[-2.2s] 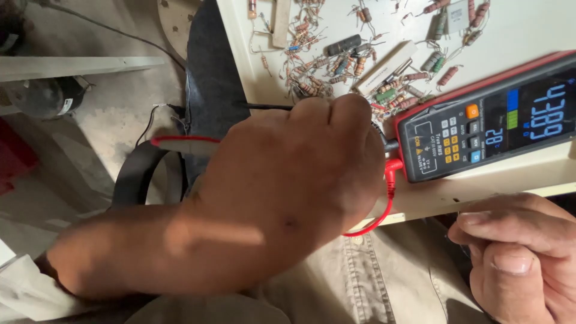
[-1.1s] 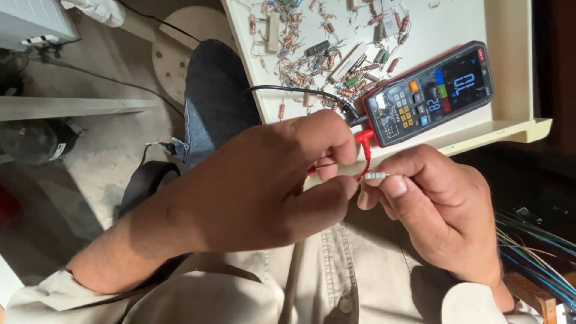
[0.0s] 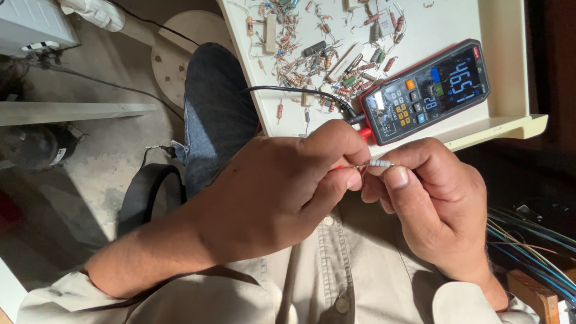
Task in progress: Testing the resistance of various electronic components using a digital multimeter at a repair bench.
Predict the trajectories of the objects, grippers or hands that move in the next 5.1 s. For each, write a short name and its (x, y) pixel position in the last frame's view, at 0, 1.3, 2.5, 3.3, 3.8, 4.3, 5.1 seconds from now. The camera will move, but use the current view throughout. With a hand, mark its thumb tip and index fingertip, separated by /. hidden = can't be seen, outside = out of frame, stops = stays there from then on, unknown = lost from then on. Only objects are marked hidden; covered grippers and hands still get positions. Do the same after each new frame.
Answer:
red multimeter test probe: (338, 167) (346, 189) hidden hidden (172, 187) (174, 135) (193, 125)
black multimeter test probe: hidden hidden hidden hidden (483, 168) (489, 171) (496, 181)
light gray banded resistor: (380, 164) (370, 168) (356, 176) (358, 173) (330, 160) hidden hidden
left hand: (348, 173)/(356, 167) (353, 172)/(349, 176) (327, 178)/(330, 186) (332, 180)/(334, 183) (290, 186)/(297, 183) (309, 118)/(312, 116) (322, 114)/(333, 80)
right hand: (391, 167)/(380, 178) (382, 173)/(364, 181) (381, 180)/(356, 188) (383, 178)/(358, 164) (480, 176)/(469, 152) (494, 177)/(469, 158) (502, 176)/(469, 166)

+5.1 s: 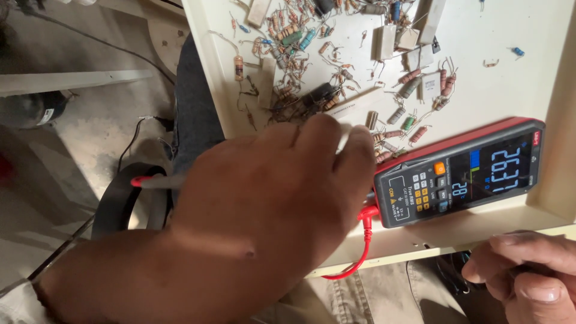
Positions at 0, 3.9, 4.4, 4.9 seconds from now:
red multimeter test probe: (160, 182) (102, 90) hidden hidden
left hand: (335, 173)/(356, 136) (228, 40)/(286, 34) (334, 164)/(372, 134) (362, 297)/(365, 290)
right hand: (542, 270)/(501, 238) (490, 241)/(488, 233) (472, 266)/(441, 240) (379, 269)/(373, 262)

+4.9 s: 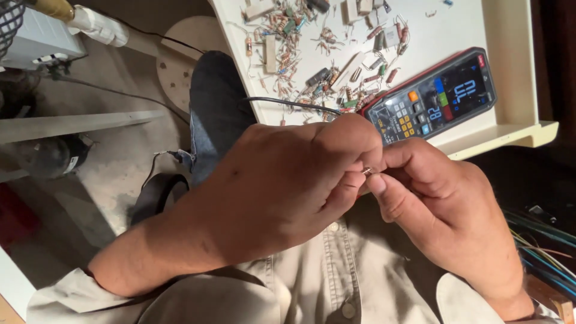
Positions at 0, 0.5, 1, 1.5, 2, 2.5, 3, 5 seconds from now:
red multimeter test probe: hidden hidden (350, 166) (339, 168) (329, 170) (324, 172) (323, 173) (162, 77)
small brown resistor: (367, 171) (384, 161) (387, 158) (376, 164) (365, 169) (363, 170) (362, 171) hidden
left hand: (355, 176)/(354, 162) (341, 173)/(348, 186) (353, 177)/(351, 156) (355, 168)/(361, 159) (353, 174)/(352, 176) (340, 175)/(341, 173) (341, 175)/(344, 173) (282, 64)/(287, 61)
right hand: (373, 182)/(369, 183) (384, 168)/(384, 170) (386, 163)/(389, 166) (375, 171)/(376, 174) (370, 177)/(368, 181) (376, 178)/(361, 169) (375, 180)/(360, 170) unknown

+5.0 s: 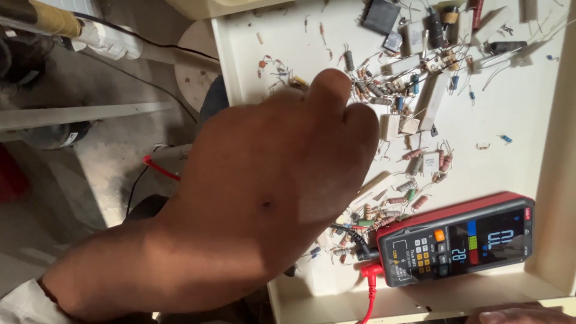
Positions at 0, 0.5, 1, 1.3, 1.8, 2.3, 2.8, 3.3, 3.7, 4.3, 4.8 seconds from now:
red multimeter test probe: (171, 153) (179, 134) (207, 105) (203, 101) (282, 210) outside outside outside outside (198, 293) (289, 321)
beige banded resistor: hidden hidden hidden hidden hidden outside outside (394, 320) (391, 315) (397, 320) (399, 296)
left hand: (314, 154)/(320, 155) (321, 141)/(337, 139) (307, 98)/(347, 123) (337, 87)/(355, 97) (391, 299)/(399, 304) outside outside outside outside outside outside/(394, 315)

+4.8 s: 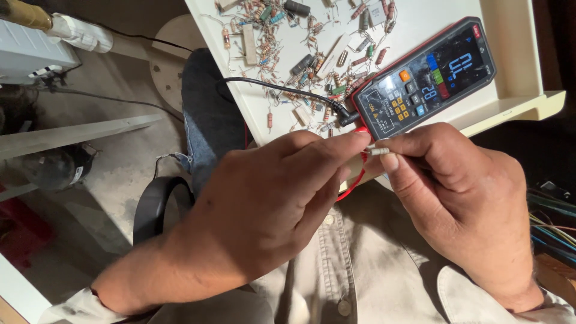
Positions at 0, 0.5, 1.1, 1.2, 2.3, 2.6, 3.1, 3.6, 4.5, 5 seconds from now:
red multimeter test probe: (275, 162) (357, 163) (348, 172) (349, 172) (344, 175) (344, 175) (345, 175) (346, 175) (180, 135) (175, 68)
beige banded resistor: (379, 151) (382, 155) (373, 164) (370, 168) (364, 170) (364, 170) (365, 170) (365, 169) hidden hidden
left hand: (340, 176)/(361, 134) (358, 174)/(379, 159) (352, 183)/(353, 176) (345, 191)/(342, 177) (341, 191)/(340, 179) (341, 192)/(340, 179) (342, 192)/(341, 181) (341, 191)/(339, 178) (294, 91)/(307, 95) (299, 24)/(302, 2)
right hand: (389, 160)/(386, 152) (390, 160)/(391, 145) (386, 169)/(378, 156) (387, 170)/(381, 158) (385, 169)/(371, 155) (385, 170)/(371, 155) (384, 170)/(371, 154) (384, 172)/(370, 153) (534, 124)/(512, 97) unknown

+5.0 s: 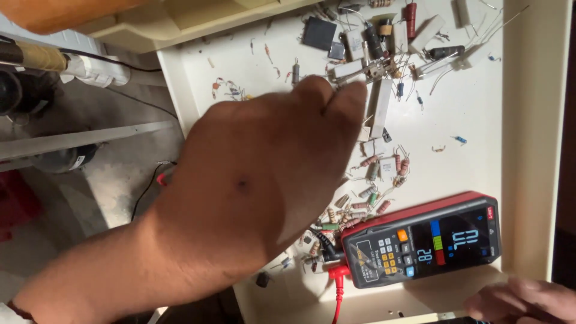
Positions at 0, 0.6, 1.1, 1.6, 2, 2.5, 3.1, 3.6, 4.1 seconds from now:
red multimeter test probe: (168, 176) (178, 174) (204, 122) (213, 51) (233, 14) hidden hidden outside outside
black multimeter test probe: hidden hidden (526, 315) (522, 306) (528, 299) (524, 283) hidden hidden hidden
left hand: (312, 148)/(322, 123) (314, 178)/(338, 153) (385, 103)/(359, 155) (364, 86)/(353, 97) (346, 76)/(364, 92) (368, 94)/(381, 104) (412, 159)/(393, 155) outside outside

